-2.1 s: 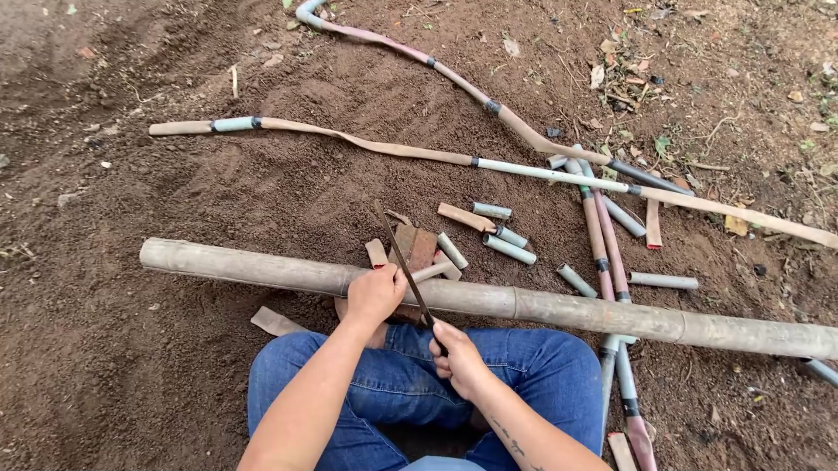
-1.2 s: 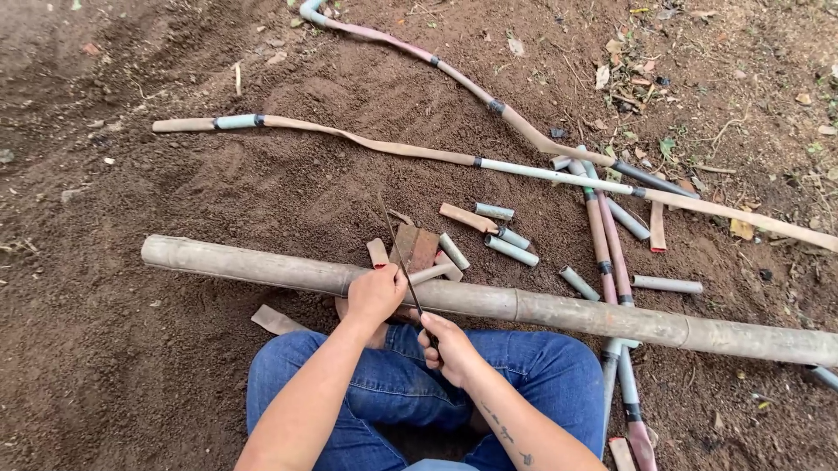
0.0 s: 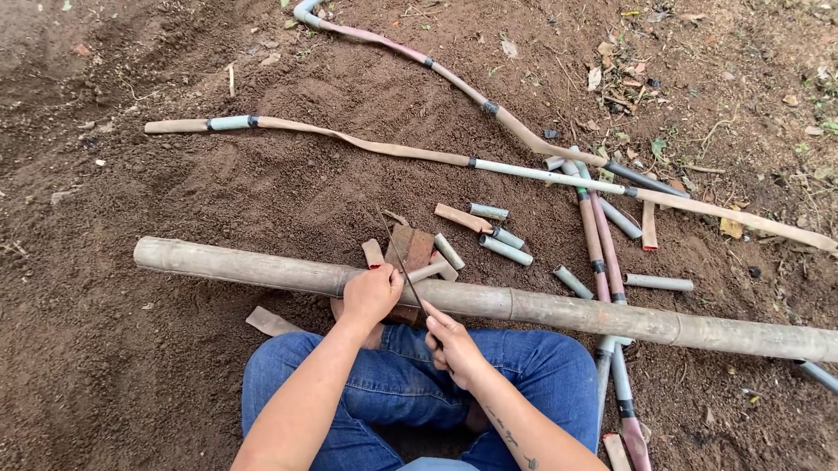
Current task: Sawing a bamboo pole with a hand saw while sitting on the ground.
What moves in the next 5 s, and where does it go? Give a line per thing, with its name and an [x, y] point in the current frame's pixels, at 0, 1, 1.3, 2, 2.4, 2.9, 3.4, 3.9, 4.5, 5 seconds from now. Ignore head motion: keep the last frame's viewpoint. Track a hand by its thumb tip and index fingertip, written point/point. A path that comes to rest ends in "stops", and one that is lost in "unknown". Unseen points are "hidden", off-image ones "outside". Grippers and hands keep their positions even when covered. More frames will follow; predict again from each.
hand saw with dark blade and black handle: [410, 284] [409, 283] [412, 286] [412, 284] [412, 284] [411, 283] [409, 278] [404, 279] [454, 288] [451, 291]
right hand: [430, 319]/[421, 300] [431, 313]/[423, 300] [437, 326]/[429, 310] [436, 323]/[425, 308] [436, 320]/[428, 306] [433, 315]/[424, 302] [430, 308]/[421, 294] [425, 308]/[415, 295] [462, 304]/[458, 285] [454, 307]/[453, 288]

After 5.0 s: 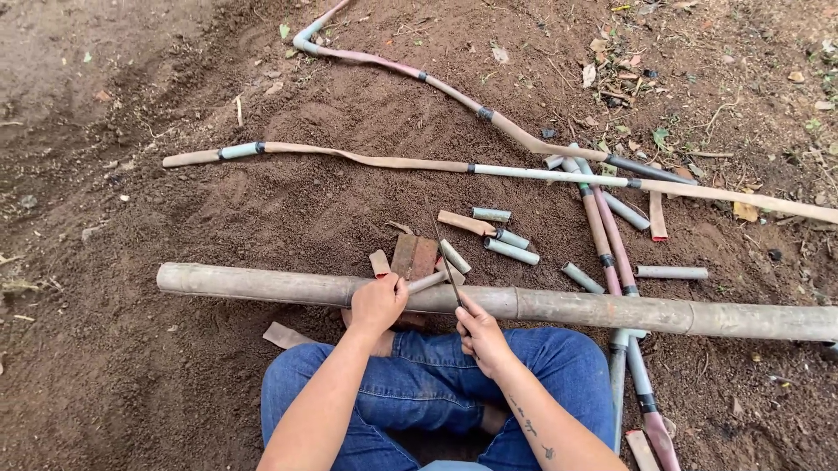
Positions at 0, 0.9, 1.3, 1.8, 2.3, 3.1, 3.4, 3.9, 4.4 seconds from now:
hand saw with dark blade and black handle: [456, 294] [458, 302] [455, 306] [455, 313] [447, 310] [428, 277] [425, 275] [407, 217] [341, 224]
short dusty gray pipe piece: [415, 285] [392, 267] [399, 267] [394, 265] [403, 274] [428, 268] [402, 279] [374, 235] [354, 232]
left hand: [402, 283]/[394, 294] [373, 282]/[381, 291] [387, 280]/[400, 287] [387, 281]/[390, 292] [392, 295]/[392, 292] [419, 291]/[415, 286] [384, 284]/[390, 299] [352, 227]/[352, 241] [333, 226]/[333, 241]
right hand: [460, 309]/[458, 291] [456, 315]/[460, 294] [452, 318]/[455, 296] [448, 323]/[453, 301] [444, 322]/[446, 302] [439, 323]/[442, 305] [438, 327]/[440, 308] [421, 277]/[430, 243] [377, 272]/[366, 244]

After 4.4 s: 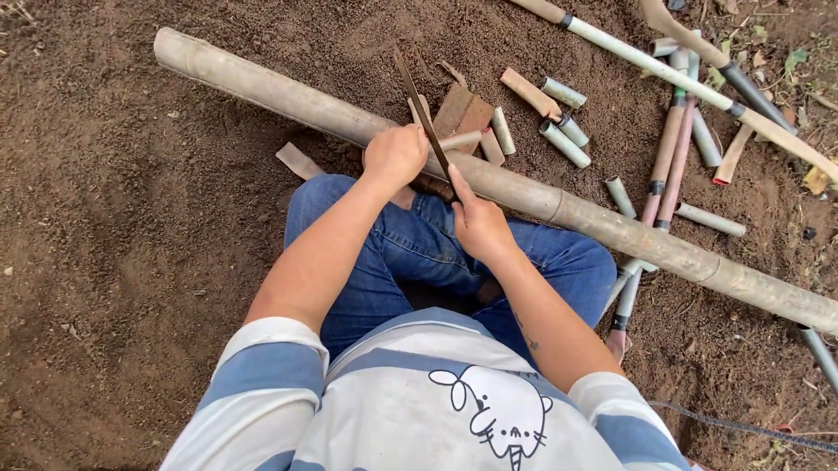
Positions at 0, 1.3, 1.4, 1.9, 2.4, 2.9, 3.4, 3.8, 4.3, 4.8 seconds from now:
hand saw with dark blade and black handle: [431, 133] [451, 216] [460, 221] [445, 211] [445, 217] [436, 211] [439, 211] [440, 220] [442, 216] [447, 219]
short dusty gray pipe piece: [441, 145] [458, 208] [460, 205] [455, 217] [454, 222] [448, 217] [449, 214] [443, 204] stops
left hand: [420, 132]/[411, 147] [436, 199]/[424, 212] [439, 198]/[428, 208] [434, 205]/[425, 216] [432, 212]/[421, 221] [426, 208]/[416, 219] [428, 207]/[417, 217] [421, 197]/[408, 209] stops
right hand: [459, 204]/[454, 166] [484, 273]/[473, 237] [489, 293]/[485, 248] [473, 277]/[468, 235] [468, 277]/[462, 238] [460, 269]/[453, 229] [464, 268]/[456, 230] [469, 284]/[462, 243] [470, 281]/[466, 239] [475, 288]/[472, 248]

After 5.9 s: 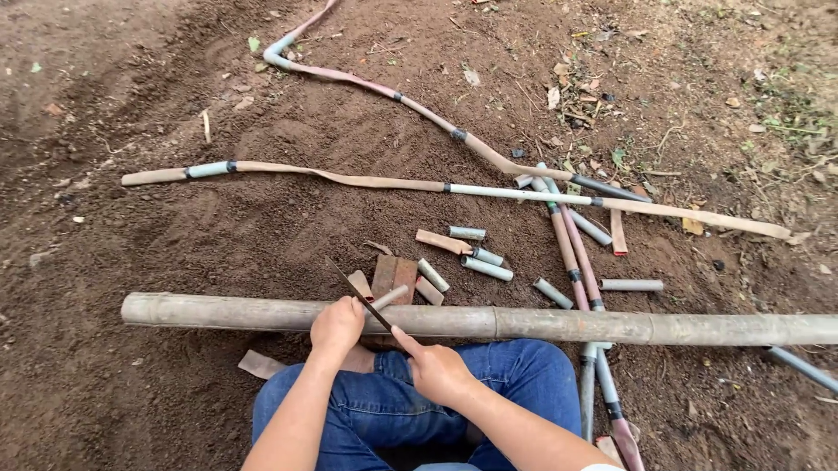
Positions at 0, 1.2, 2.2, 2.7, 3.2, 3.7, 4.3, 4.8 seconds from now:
right hand: [414, 363]/[398, 329] [415, 369]/[399, 333] [415, 363]/[398, 329] [409, 351]/[395, 321] [405, 351]/[389, 319] stops

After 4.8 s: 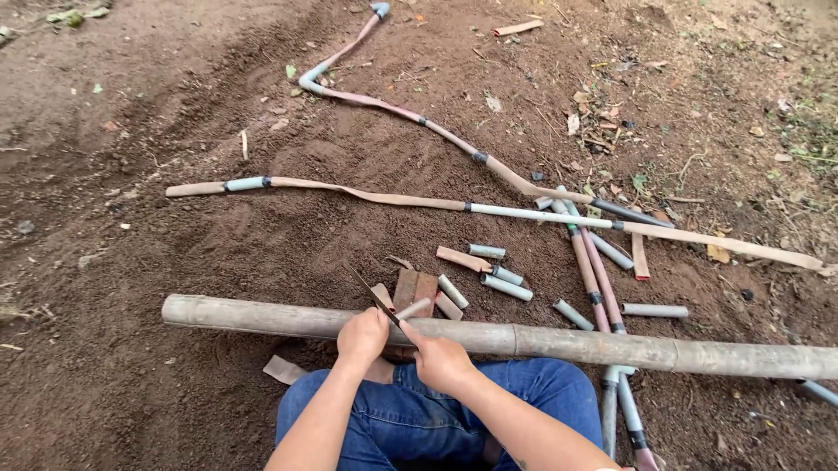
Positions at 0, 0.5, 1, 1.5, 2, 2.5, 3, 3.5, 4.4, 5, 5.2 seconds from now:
right hand: [420, 354]/[404, 324] [427, 365]/[413, 331] [426, 373]/[415, 334] [428, 389]/[422, 341] [426, 378]/[425, 331] [424, 361]/[427, 347] [417, 351]/[420, 343] [419, 352]/[424, 348] [428, 367]/[433, 360] [426, 361]/[434, 359] [417, 349]/[419, 347]

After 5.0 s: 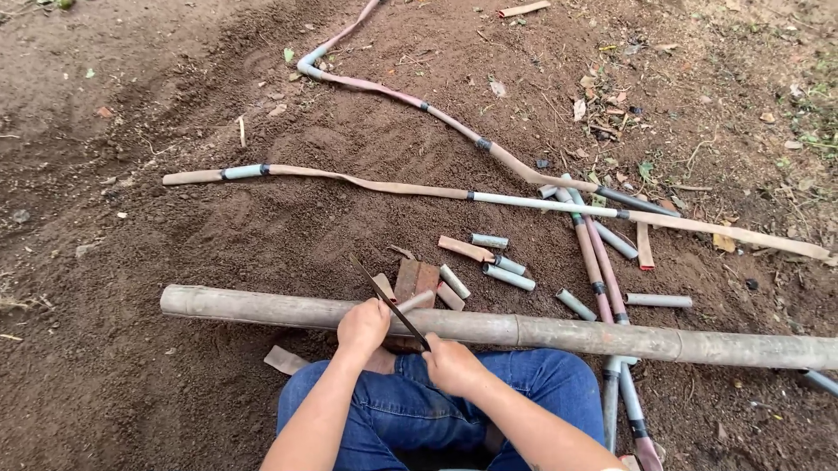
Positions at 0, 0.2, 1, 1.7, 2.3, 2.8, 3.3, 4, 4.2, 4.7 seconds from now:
hand saw with dark blade and black handle: [395, 311] [392, 306] [401, 314] [400, 315] [405, 319] [409, 321] [406, 316] [411, 322] [400, 307] [404, 315]
right hand: [427, 356]/[435, 354] [418, 343]/[420, 341] [435, 357]/[437, 344] [431, 364]/[434, 362] [436, 372]/[440, 372] [439, 376]/[440, 376] [433, 366]/[434, 368] [438, 375]/[439, 379] [427, 354]/[429, 356] [434, 368]/[436, 372]

